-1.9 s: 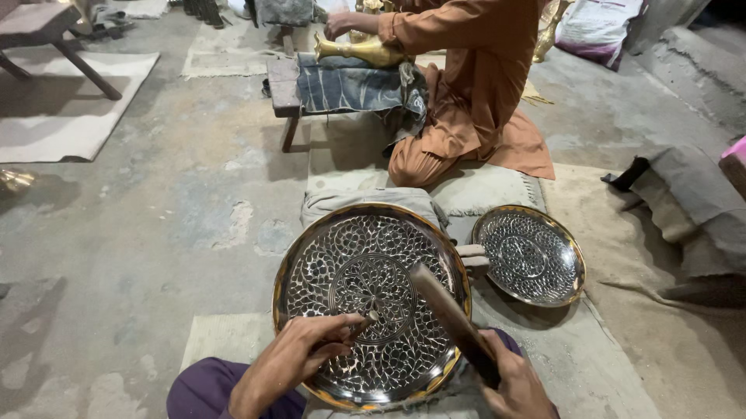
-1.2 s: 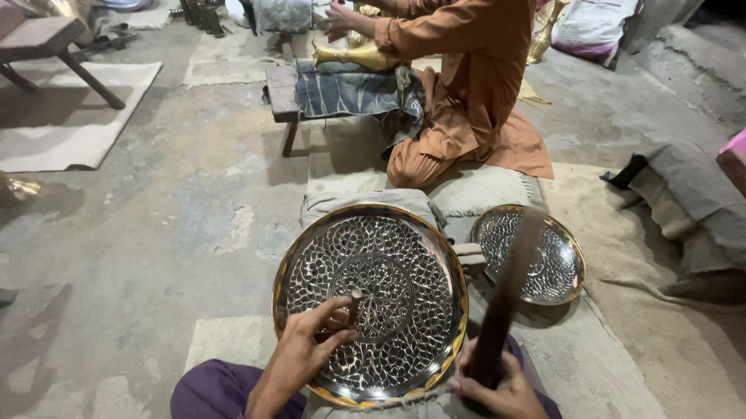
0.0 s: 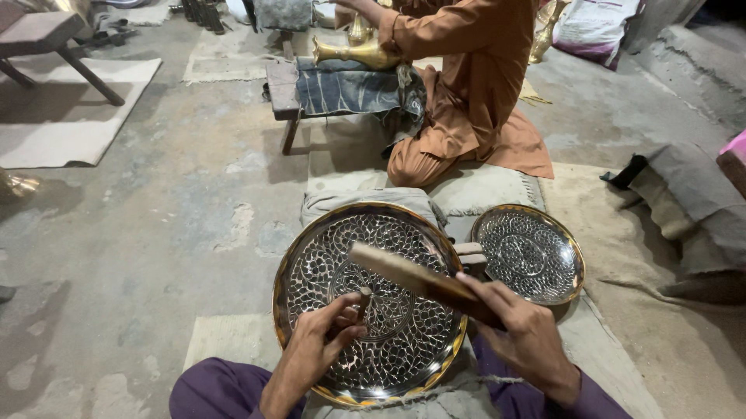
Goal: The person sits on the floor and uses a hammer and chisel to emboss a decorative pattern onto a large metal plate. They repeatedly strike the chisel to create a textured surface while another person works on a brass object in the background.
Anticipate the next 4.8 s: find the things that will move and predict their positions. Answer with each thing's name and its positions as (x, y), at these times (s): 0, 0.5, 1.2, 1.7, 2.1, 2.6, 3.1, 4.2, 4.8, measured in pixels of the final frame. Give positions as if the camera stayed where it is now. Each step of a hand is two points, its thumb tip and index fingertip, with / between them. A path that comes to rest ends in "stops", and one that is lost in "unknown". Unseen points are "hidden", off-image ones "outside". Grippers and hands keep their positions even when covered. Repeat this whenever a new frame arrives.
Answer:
wooden striking stick: (436, 287) (434, 287) (436, 281) (447, 262) (438, 289) (446, 261) (449, 264) (437, 286) (441, 280)
right hand: (471, 320)/(460, 268) (474, 303)/(445, 265) (484, 310)/(454, 258) (469, 304)/(457, 255) (485, 302)/(452, 267) (469, 307)/(456, 258) (471, 301)/(460, 257) (474, 294)/(451, 266) (481, 306)/(459, 265)

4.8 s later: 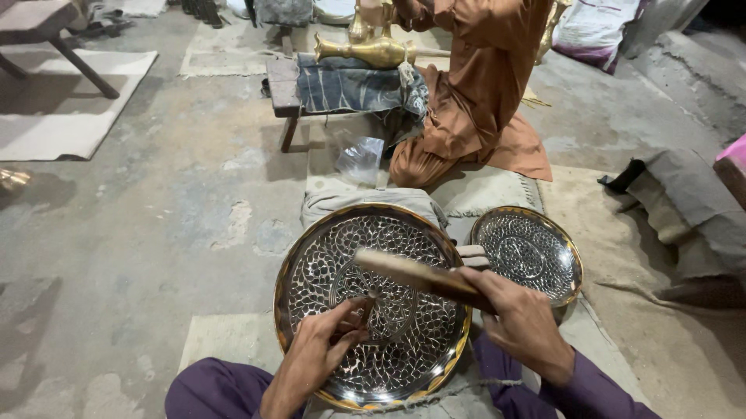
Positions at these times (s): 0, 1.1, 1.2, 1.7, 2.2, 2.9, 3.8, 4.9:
wooden striking stick: (441, 282) (456, 273) (442, 295) (444, 285) (454, 277) (448, 299) (452, 294) (467, 278)
right hand: (481, 308)/(460, 266) (475, 316)/(461, 264) (481, 313)/(458, 275) (477, 320)/(455, 275) (491, 313)/(476, 266) (496, 311)/(467, 280) (492, 313)/(472, 280) (491, 325)/(476, 289)

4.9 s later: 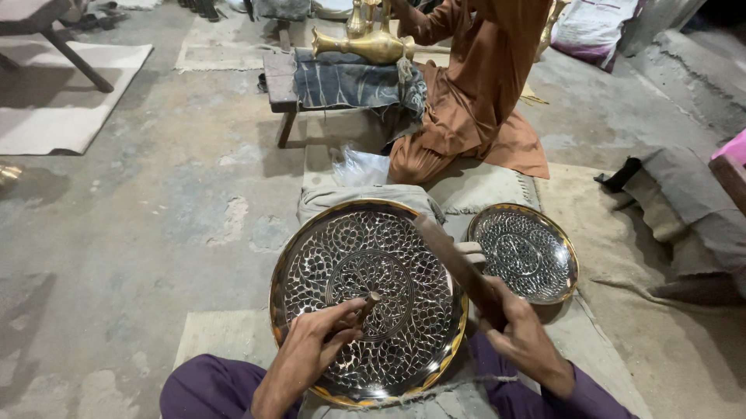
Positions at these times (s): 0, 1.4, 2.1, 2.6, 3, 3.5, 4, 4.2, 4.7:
wooden striking stick: (464, 275) (464, 281) (451, 303) (448, 299) (455, 294) (455, 295) (454, 297) (449, 305) (447, 302)
right hand: (487, 322)/(473, 286) (493, 320)/(474, 286) (499, 321)/(475, 288) (492, 327)/(468, 289) (484, 317)/(474, 284) (492, 324)/(475, 287) (491, 319)/(475, 281) (494, 325)/(471, 288) (489, 333)/(459, 294)

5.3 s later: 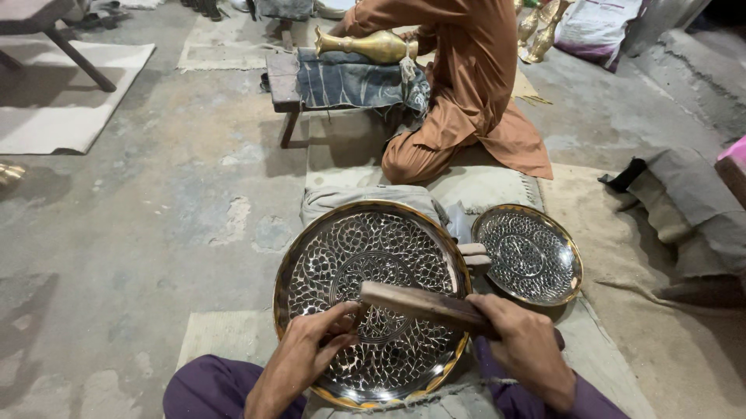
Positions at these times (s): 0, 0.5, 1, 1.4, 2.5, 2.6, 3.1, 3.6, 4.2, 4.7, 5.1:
wooden striking stick: (450, 311) (447, 301) (447, 306) (464, 290) (451, 307) (466, 286) (458, 308) (466, 283) (462, 282) (451, 305) (450, 304)
right hand: (489, 326)/(468, 294) (486, 321)/(467, 286) (486, 331)/(468, 295) (490, 328)/(484, 281) (489, 327)/(468, 288) (489, 322)/(478, 282) (490, 334)/(475, 292) (479, 319)/(478, 270) (469, 322)/(474, 272) (483, 332)/(462, 285) (472, 336)/(458, 289)

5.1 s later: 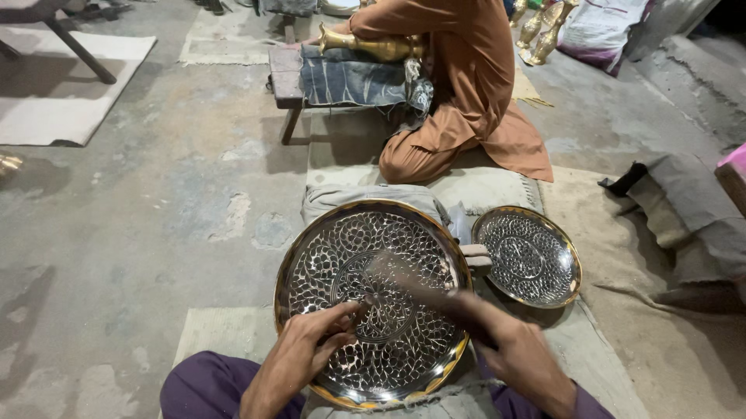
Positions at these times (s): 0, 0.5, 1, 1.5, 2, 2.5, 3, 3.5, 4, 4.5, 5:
wooden striking stick: (450, 305) (456, 303) (467, 287) (457, 301) (452, 307) (452, 316) (489, 314) (460, 316) (456, 319) (459, 313) (475, 303)
small metal chisel: (360, 313) (363, 310) (364, 312) (362, 312) (359, 313) (358, 312) (364, 312) (375, 319) stops
left hand: (350, 338)/(359, 302) (349, 339)/(361, 298) (349, 340)/(363, 300) (349, 338)/(360, 301) (347, 335)/(359, 300) (347, 340)/(355, 302) (356, 338)/(365, 295) (364, 347)/(376, 313) stops
right hand: (471, 337)/(458, 290) (473, 341)/(464, 286) (476, 331)/(478, 274) (477, 335)/(471, 284) (476, 335)/(462, 284) (478, 345)/(462, 295) (454, 390)/(455, 352) (479, 361)/(487, 314) (490, 349)/(475, 299) (480, 357)/(473, 304) (486, 348)/(487, 293)

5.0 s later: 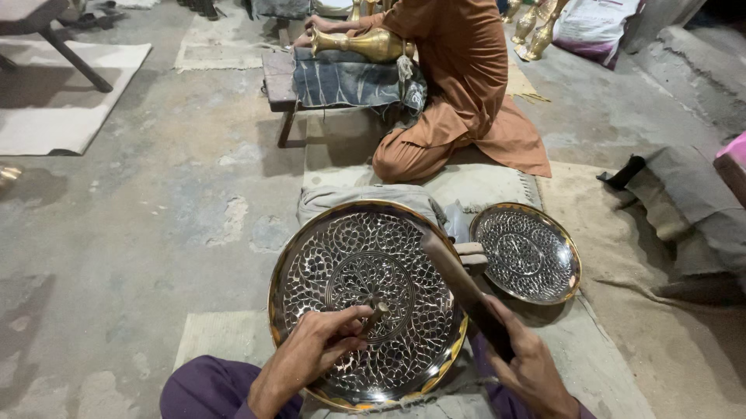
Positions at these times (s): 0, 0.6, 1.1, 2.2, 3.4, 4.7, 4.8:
wooden striking stick: (473, 301) (458, 321) (492, 299) (480, 300) (465, 324) (491, 297) (466, 320)
right hand: (485, 346)/(485, 290) (497, 356)/(472, 305) (486, 342)/(493, 295) (501, 354)/(492, 295) (508, 344)/(485, 304) (502, 342)/(500, 299) (512, 350)/(484, 303)

